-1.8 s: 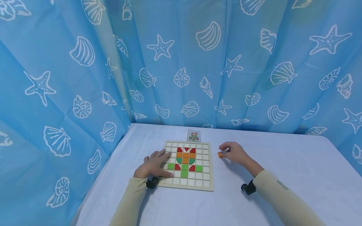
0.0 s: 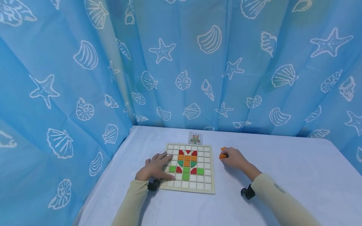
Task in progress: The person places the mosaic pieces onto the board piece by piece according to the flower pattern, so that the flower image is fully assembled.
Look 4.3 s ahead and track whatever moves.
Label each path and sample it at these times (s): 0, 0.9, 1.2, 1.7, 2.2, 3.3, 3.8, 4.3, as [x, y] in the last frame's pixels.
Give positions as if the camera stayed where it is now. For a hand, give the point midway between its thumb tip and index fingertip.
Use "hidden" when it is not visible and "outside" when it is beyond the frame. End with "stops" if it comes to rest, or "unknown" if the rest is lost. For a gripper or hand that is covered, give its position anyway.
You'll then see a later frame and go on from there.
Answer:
orange square tile: [223, 156] [222, 156] [222, 156] [222, 155] [222, 156] [202, 155] [189, 163] [179, 171]
right hand: [222, 157] [222, 156] [221, 156] [222, 156] [222, 157] [203, 153] [190, 160] [181, 169]

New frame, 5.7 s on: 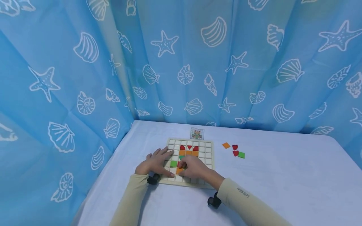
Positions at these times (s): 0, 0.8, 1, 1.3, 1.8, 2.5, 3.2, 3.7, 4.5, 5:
red quarter-circle tile: [235, 147] [235, 147] [235, 147] [235, 147] [235, 147] [235, 147] [234, 145] [235, 145] [215, 147] [201, 152]
right hand: [181, 169] [194, 158] [199, 156] [208, 154] [222, 152] [236, 144] [232, 145] [233, 146] [215, 146] [201, 151]

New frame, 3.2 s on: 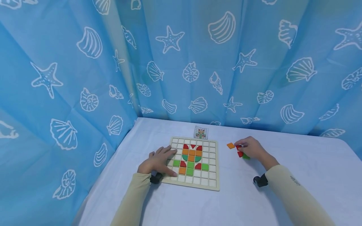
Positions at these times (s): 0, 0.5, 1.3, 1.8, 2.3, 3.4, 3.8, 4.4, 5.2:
red quarter-circle tile: [239, 146] [241, 146] [219, 148] [204, 152] [191, 156] [176, 166] [176, 169] stops
right hand: [237, 146] [238, 147] [219, 147] [205, 151] [191, 155] [178, 164] [178, 165] [178, 166] [190, 157]

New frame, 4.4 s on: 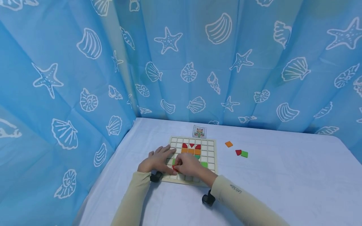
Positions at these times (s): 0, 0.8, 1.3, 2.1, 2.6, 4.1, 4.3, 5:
right hand: [178, 165] [189, 155] [203, 146] [217, 141] [231, 140] [230, 144] [228, 145] [226, 143]

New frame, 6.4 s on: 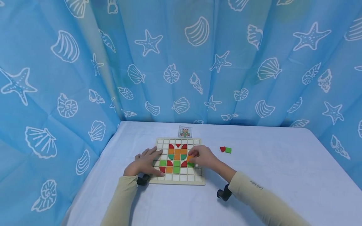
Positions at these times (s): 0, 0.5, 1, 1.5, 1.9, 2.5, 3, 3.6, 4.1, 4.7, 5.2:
orange square tile: [190, 159] [184, 169] stops
red quarter-circle tile: [222, 149] [222, 149] [222, 149] [222, 149] [222, 149] [222, 149] [222, 149] [222, 149] [223, 147] [215, 146] [203, 156]
right hand: [190, 156] [185, 166] [184, 167] [186, 163] [185, 162] [188, 158] [209, 146] [222, 146] [222, 148] [214, 145] [203, 155]

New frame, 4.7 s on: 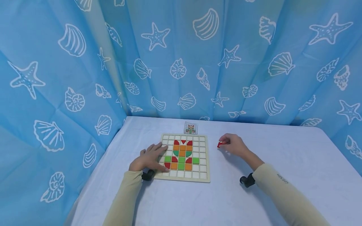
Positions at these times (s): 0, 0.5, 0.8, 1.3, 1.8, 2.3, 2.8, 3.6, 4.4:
red quarter-circle tile: [221, 144] [209, 154] [199, 162] [196, 166] stops
right hand: [221, 143] [209, 153] [201, 159] [198, 163] [197, 165] [198, 164] [210, 151] [234, 139] [234, 147]

